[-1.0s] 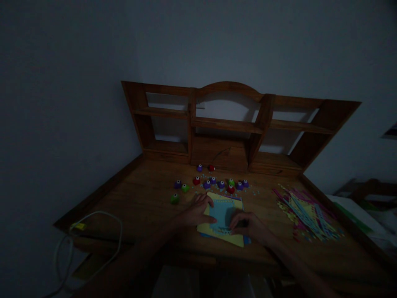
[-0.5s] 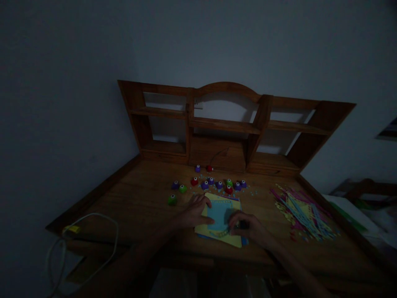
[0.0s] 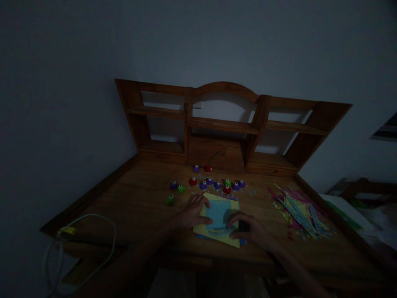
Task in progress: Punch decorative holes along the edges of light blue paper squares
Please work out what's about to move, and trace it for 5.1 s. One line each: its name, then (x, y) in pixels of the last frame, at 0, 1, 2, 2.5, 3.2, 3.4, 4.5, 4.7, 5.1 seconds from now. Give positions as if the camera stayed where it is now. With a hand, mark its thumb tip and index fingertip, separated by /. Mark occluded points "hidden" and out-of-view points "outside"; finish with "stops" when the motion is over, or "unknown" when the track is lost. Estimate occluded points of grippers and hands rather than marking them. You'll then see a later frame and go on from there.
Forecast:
light blue punched paper strip: (220, 231) (272, 208) hidden hidden hidden hidden hidden hidden hidden
left hand: (212, 224)/(209, 209) (214, 224)/(216, 224) (202, 215)/(211, 218) (211, 233)/(210, 221) (213, 225)/(211, 227) (213, 224)/(210, 226) (209, 227)/(213, 221) (206, 234)/(214, 222) (208, 229)/(210, 219)
right hand: (234, 238)/(231, 228) (282, 215)/(280, 213) (230, 239)/(224, 220) (220, 228)/(214, 229) (221, 224)/(223, 226) stops

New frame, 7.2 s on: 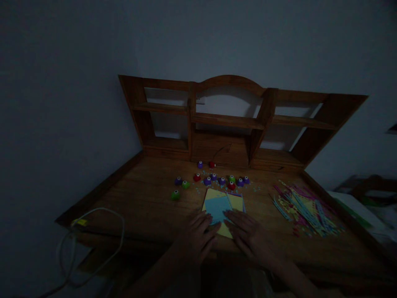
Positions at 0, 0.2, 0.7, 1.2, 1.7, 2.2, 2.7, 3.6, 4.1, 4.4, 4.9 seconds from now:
left hand: (213, 241)/(222, 226) (212, 240)/(222, 226) (201, 244)/(213, 228) (225, 251)/(232, 230) (203, 253)/(213, 233) (218, 257)/(225, 235) (199, 249)/(211, 233) (208, 211)/(216, 199) stops
right hand: (237, 236)/(225, 224) (240, 235)/(227, 223) (247, 233)/(235, 222) (246, 234)/(234, 223) (247, 235)/(235, 222) (239, 238)/(229, 222) (244, 243)/(234, 225) (214, 225)/(213, 220) stops

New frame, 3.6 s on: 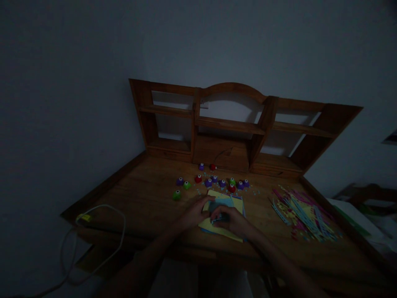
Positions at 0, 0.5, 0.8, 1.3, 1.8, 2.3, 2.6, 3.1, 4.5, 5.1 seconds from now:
light blue punched paper strip: hidden hidden hidden hidden (218, 220) (220, 225) (221, 221) (221, 219) (225, 228) (230, 232)
left hand: (208, 212)/(216, 200) (208, 213)/(216, 201) (207, 213)/(216, 201) (208, 213)/(217, 202) (212, 222)/(217, 202) (213, 224)/(217, 203) (215, 222)/(217, 203) (216, 221)/(218, 204) (221, 217)/(219, 203) (221, 217)/(219, 202)
right hand: (214, 225)/(214, 221) (212, 224)/(214, 222) (213, 224)/(214, 221) (213, 225)/(213, 222) (219, 227)/(217, 220) (224, 230)/(222, 224) (224, 226)/(221, 219) (229, 229)/(224, 221) (235, 228)/(233, 222) (240, 228)/(237, 223)

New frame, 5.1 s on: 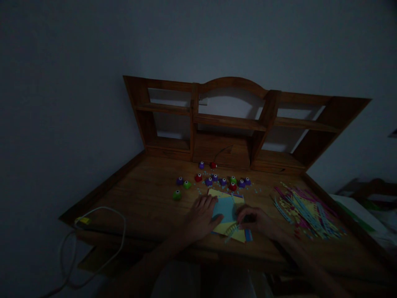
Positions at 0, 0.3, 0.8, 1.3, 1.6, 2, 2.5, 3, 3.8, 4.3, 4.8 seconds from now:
light blue paper square: (223, 209) (223, 210) (225, 210) (225, 207) (225, 208) (230, 212) (226, 209) (221, 211) (221, 211) (221, 211) (221, 215)
light blue punched paper strip: (231, 232) (238, 225) (270, 207) hidden hidden hidden hidden hidden hidden hidden hidden
left hand: (223, 217)/(220, 201) (223, 217)/(220, 201) (223, 217)/(221, 203) (230, 225)/(232, 215) (225, 221)/(233, 216) (227, 216)/(234, 216) (221, 220)/(224, 206) (219, 228)/(218, 225) (222, 223)/(219, 228) (220, 227)/(214, 224) (221, 227)/(217, 217)
right hand: (242, 228)/(239, 222) (242, 227)/(241, 221) (276, 214)/(275, 210) (282, 234)/(276, 220) (243, 255)/(237, 236) (275, 235)/(273, 215) (242, 218)/(233, 212) (231, 228)/(228, 227) (230, 224)/(231, 223) (229, 224)/(228, 221) (228, 225)/(228, 219)

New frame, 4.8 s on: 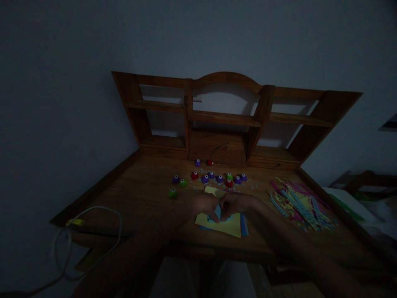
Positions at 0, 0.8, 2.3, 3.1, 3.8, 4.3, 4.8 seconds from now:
left hand: (217, 223)/(213, 214) (207, 225)/(210, 214) (199, 245)/(211, 228) (209, 210)/(211, 197) (208, 216)/(212, 198) stops
right hand: (224, 222)/(224, 215) (233, 218)/(235, 211) (240, 237)/(231, 230) (218, 220)/(218, 214) (208, 224)/(209, 220) (209, 224)/(209, 221) (213, 230)/(213, 225)

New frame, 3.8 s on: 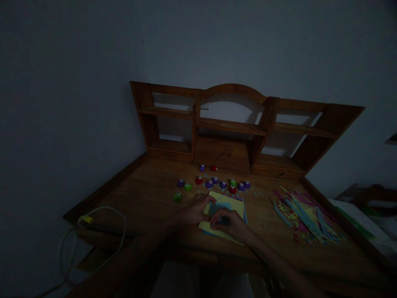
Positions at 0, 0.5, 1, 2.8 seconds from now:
light blue punched paper strip: hidden hidden (218, 231) (230, 239)
right hand: (212, 228)/(213, 225) (213, 228)/(213, 225) (217, 235)/(217, 230) (235, 238)/(234, 233)

